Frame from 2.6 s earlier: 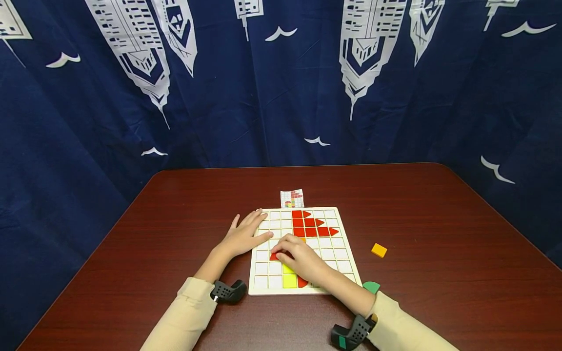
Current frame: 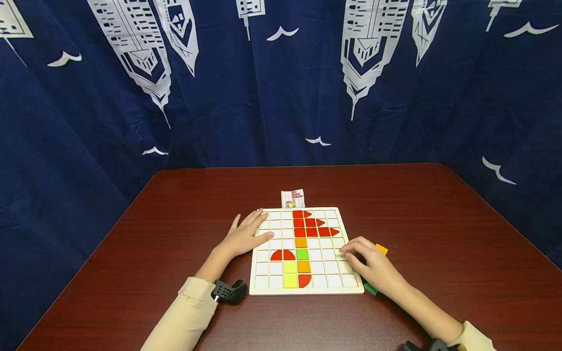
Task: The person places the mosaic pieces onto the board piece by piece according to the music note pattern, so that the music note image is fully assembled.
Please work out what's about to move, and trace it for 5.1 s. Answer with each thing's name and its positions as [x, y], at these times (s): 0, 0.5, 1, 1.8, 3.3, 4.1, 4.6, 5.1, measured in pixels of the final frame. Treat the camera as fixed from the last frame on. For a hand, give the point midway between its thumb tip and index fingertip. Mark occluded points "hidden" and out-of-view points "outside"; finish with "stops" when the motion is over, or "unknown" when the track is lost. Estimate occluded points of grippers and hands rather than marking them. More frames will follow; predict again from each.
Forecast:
orange square mosaic piece: [381, 251] [381, 251] [381, 251] [379, 250] [364, 249] [314, 259] [287, 264] [278, 264]
right hand: [348, 255] [370, 249] [386, 249] [387, 253] [369, 248] [320, 257] [292, 262] [284, 263]

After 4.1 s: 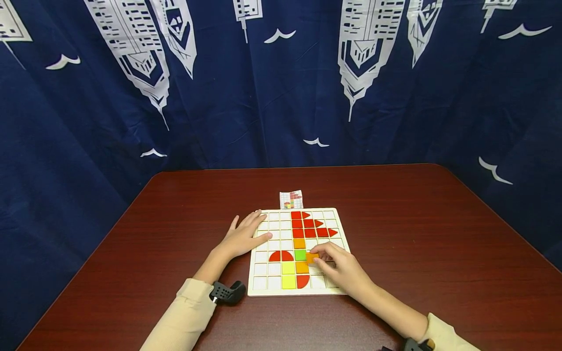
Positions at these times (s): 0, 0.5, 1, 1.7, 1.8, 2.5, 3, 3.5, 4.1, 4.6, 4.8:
orange square mosaic piece: [313, 259] [285, 264] [276, 265] stops
right hand: [319, 258] [290, 263] [282, 264] [282, 270] [282, 270] [297, 270] [325, 270] [352, 267] [366, 283] stops

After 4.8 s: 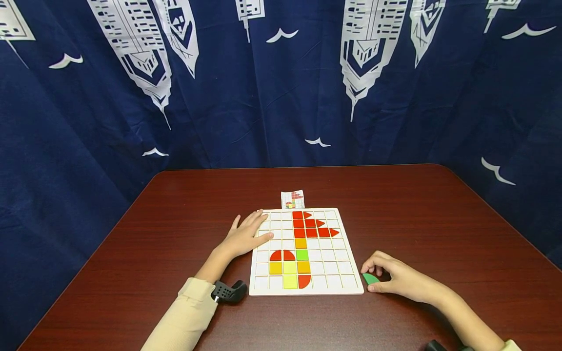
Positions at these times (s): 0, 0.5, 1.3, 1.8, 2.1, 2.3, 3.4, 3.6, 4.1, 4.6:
green quarter-circle mosaic piece: [371, 279] [370, 273] [357, 258] [325, 261] [295, 267] [284, 273] [277, 282] stops
right hand: [370, 281] [371, 276] [356, 260] [326, 265] [300, 271] [288, 275] [282, 286] [282, 287] [280, 285] [289, 261]

